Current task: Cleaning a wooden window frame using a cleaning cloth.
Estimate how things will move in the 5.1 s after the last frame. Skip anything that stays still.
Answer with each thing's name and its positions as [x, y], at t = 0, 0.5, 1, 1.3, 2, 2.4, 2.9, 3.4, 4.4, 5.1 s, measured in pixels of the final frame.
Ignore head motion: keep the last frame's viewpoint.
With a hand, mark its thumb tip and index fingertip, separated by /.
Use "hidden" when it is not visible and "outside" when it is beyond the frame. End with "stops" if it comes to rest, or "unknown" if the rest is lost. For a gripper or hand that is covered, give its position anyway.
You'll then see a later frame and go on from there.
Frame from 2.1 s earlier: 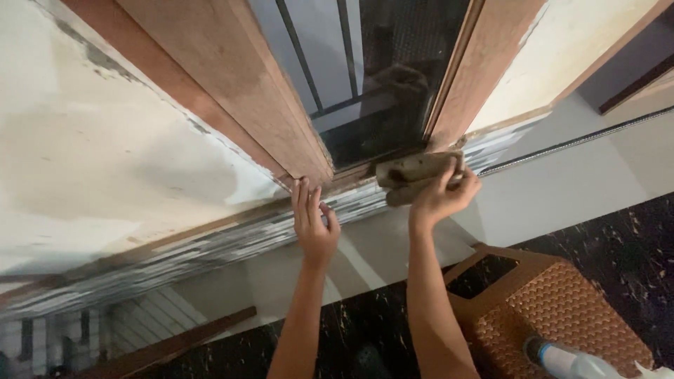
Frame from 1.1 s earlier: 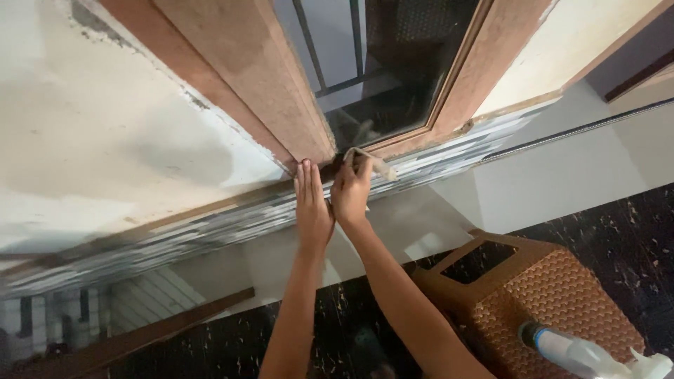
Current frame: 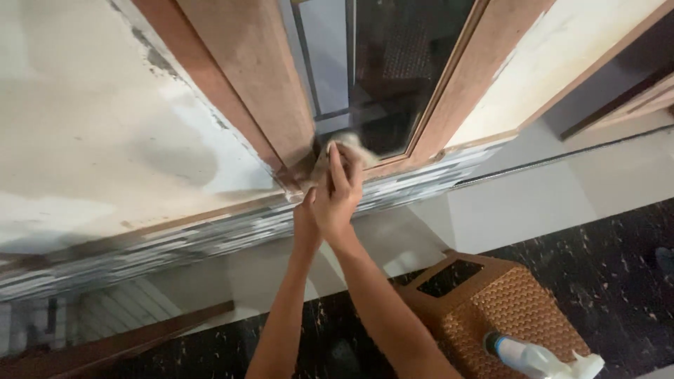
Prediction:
beige cleaning cloth: [348, 153] [353, 169] [357, 151] [354, 122] [402, 155] [354, 162] [348, 152] [392, 138] [379, 126] [369, 137]
left hand: [333, 202]/[323, 192] [312, 195]/[315, 191] [299, 185]/[306, 182] [293, 188]/[302, 185] [294, 194]/[302, 191] [300, 193]/[307, 192] [295, 195]/[304, 193] [296, 197]/[304, 194] [318, 196]/[325, 195] [308, 189]/[314, 189]
right hand: [329, 167]/[334, 145] [328, 171]/[328, 159] [324, 162]/[322, 151] [315, 122]/[316, 109] [397, 152]/[400, 146] [342, 169]/[345, 161] [332, 156]/[334, 150] [378, 130]/[390, 124] [369, 116]/[373, 109] [405, 111]/[408, 109]

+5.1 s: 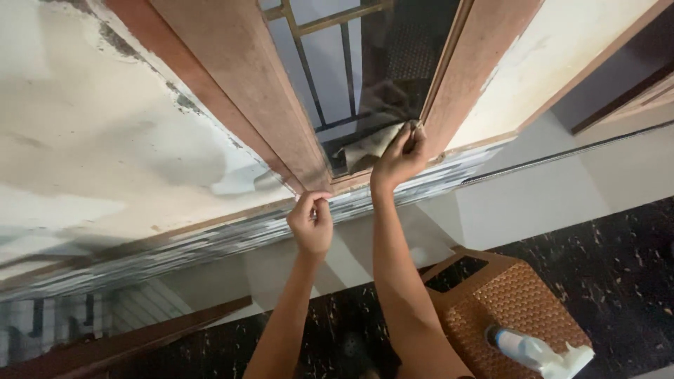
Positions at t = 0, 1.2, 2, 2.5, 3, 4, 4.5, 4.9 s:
beige cleaning cloth: [376, 145] [388, 145] [395, 113] [409, 100] [440, 26] [368, 174] [370, 174] [368, 164]
left hand: [320, 196]/[326, 196] [317, 145]/[331, 143] [252, 138]/[278, 138] [214, 99]/[249, 101] [123, 53]/[178, 52] [343, 192]/[349, 193] [331, 201]/[337, 201] [334, 204]/[340, 203]
right hand: [410, 121]/[413, 119] [429, 115]/[420, 124] [462, 71]/[439, 98] [479, 47]/[456, 64] outside [396, 157]/[396, 160] [400, 158]/[396, 163] [401, 152]/[395, 157]

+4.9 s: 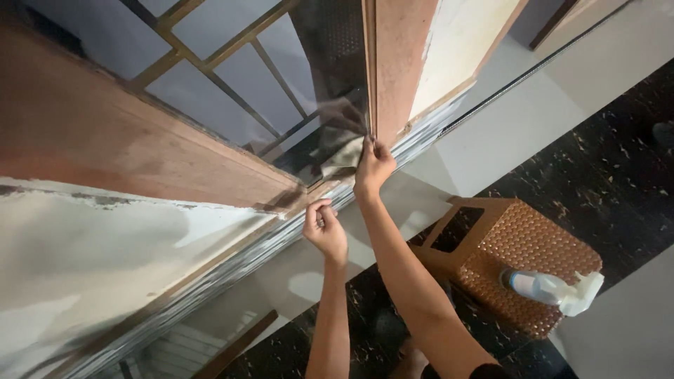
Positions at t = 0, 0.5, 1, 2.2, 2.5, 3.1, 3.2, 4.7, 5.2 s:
beige cleaning cloth: [343, 157] [362, 156] [344, 176] [319, 184] [320, 192] [336, 176] [325, 185] [351, 157] [315, 175]
left hand: [323, 204]/[328, 202] [328, 209]/[333, 207] [321, 197]/[324, 196] [304, 205]/[305, 201] [303, 206]/[304, 203] [298, 210]/[299, 207] [295, 212]/[297, 208] [293, 216]/[295, 212] [270, 227]/[273, 227]
right hand: [369, 137]/[366, 142] [359, 153]/[374, 139] [350, 157]/[354, 143] [321, 176]/[321, 168] [330, 179]/[329, 164] [342, 158]/[349, 144] [329, 168]/[329, 161] [357, 152]/[360, 142] [313, 176]/[317, 167]

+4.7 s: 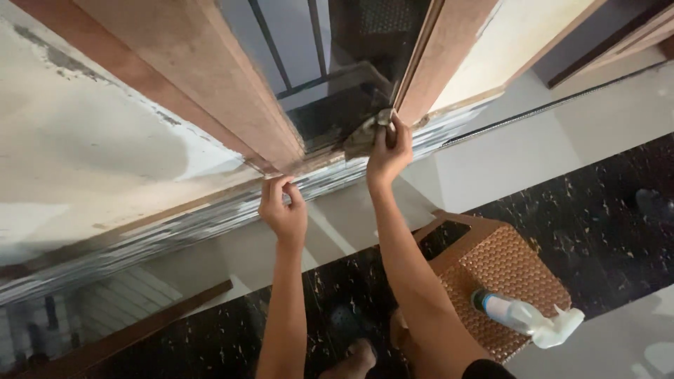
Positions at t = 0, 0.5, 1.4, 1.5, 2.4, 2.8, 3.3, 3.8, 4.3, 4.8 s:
beige cleaning cloth: [371, 134] [326, 141] [359, 130] [370, 125] [345, 120] [343, 135] [494, 131] [480, 73] [515, 9] [443, 60]
left hand: [285, 183]/[289, 178] [254, 188]/[259, 188] [281, 167]/[287, 165] [274, 168]/[282, 167] [222, 200]/[226, 204] [215, 220]/[234, 210] [456, 96]/[468, 81] [427, 79]/[444, 73] [443, 21]/[469, 21] [402, 63]/[409, 60]
right hand: [380, 129]/[387, 118] [323, 141]/[331, 131] [367, 120]/[379, 113] [386, 114]/[397, 115] [358, 100]/[370, 87] [387, 112]/[393, 111] [540, 65]/[511, 63] [584, 5]/outside outside outside/[489, 7]

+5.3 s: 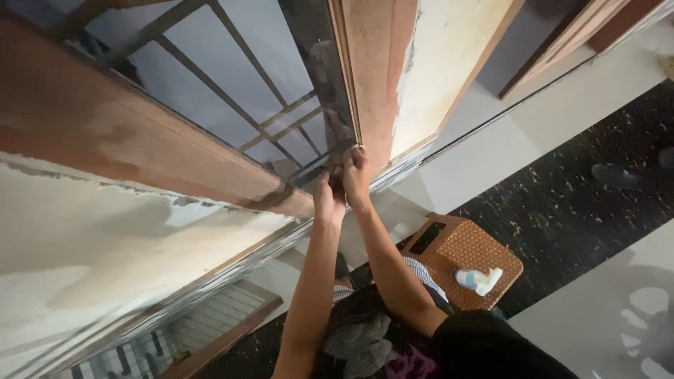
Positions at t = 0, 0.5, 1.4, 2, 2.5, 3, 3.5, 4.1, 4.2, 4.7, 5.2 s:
beige cleaning cloth: [342, 166] [336, 168] [319, 147] [318, 133] [314, 107] [315, 111] [306, 115] [316, 130] [317, 132] [317, 129] [315, 125]
left hand: [329, 167]/[336, 163] [324, 166]/[334, 155] [315, 164]/[319, 159] [307, 155]/[311, 155] [294, 143]/[301, 136] [301, 143]/[307, 140] [302, 146]/[302, 140] [299, 158]/[305, 154] [302, 160]/[311, 162] [303, 156]/[310, 152] [298, 153]/[306, 151]
right hand: [346, 153]/[343, 158] [339, 152]/[338, 149] [322, 159]/[325, 134] [313, 143]/[317, 122] [308, 112]/[308, 96] [310, 121]/[308, 100] [302, 125]/[305, 105] [313, 144]/[313, 120] [313, 145]/[315, 121] [315, 137]/[318, 116] [315, 134]/[316, 111]

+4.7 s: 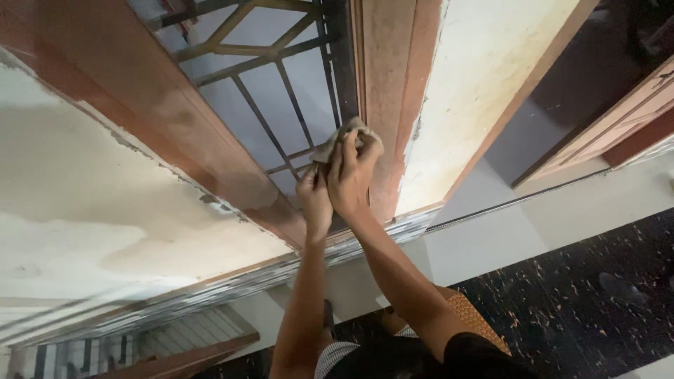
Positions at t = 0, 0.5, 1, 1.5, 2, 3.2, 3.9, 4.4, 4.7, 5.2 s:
beige cleaning cloth: [344, 141] [344, 137] [337, 124] [336, 114] [339, 110] [326, 96] [341, 140] [320, 190] [327, 210] [332, 248]
left hand: [324, 167]/[331, 165] [320, 164]/[328, 164] [315, 154]/[324, 154] [320, 147]/[327, 151] [316, 144]/[327, 150] [304, 130]/[316, 130] [326, 168]/[332, 173] [276, 208]/[287, 206] [284, 218]/[268, 202] [305, 223]/[290, 233]
right hand: [342, 146]/[350, 126] [343, 144]/[350, 121] [334, 136]/[342, 106] [333, 129]/[339, 95] [337, 123]/[340, 91] [313, 111]/[320, 78] [333, 148]/[335, 124] [346, 170]/[331, 161] [349, 180]/[332, 173] [352, 243]/[353, 220]

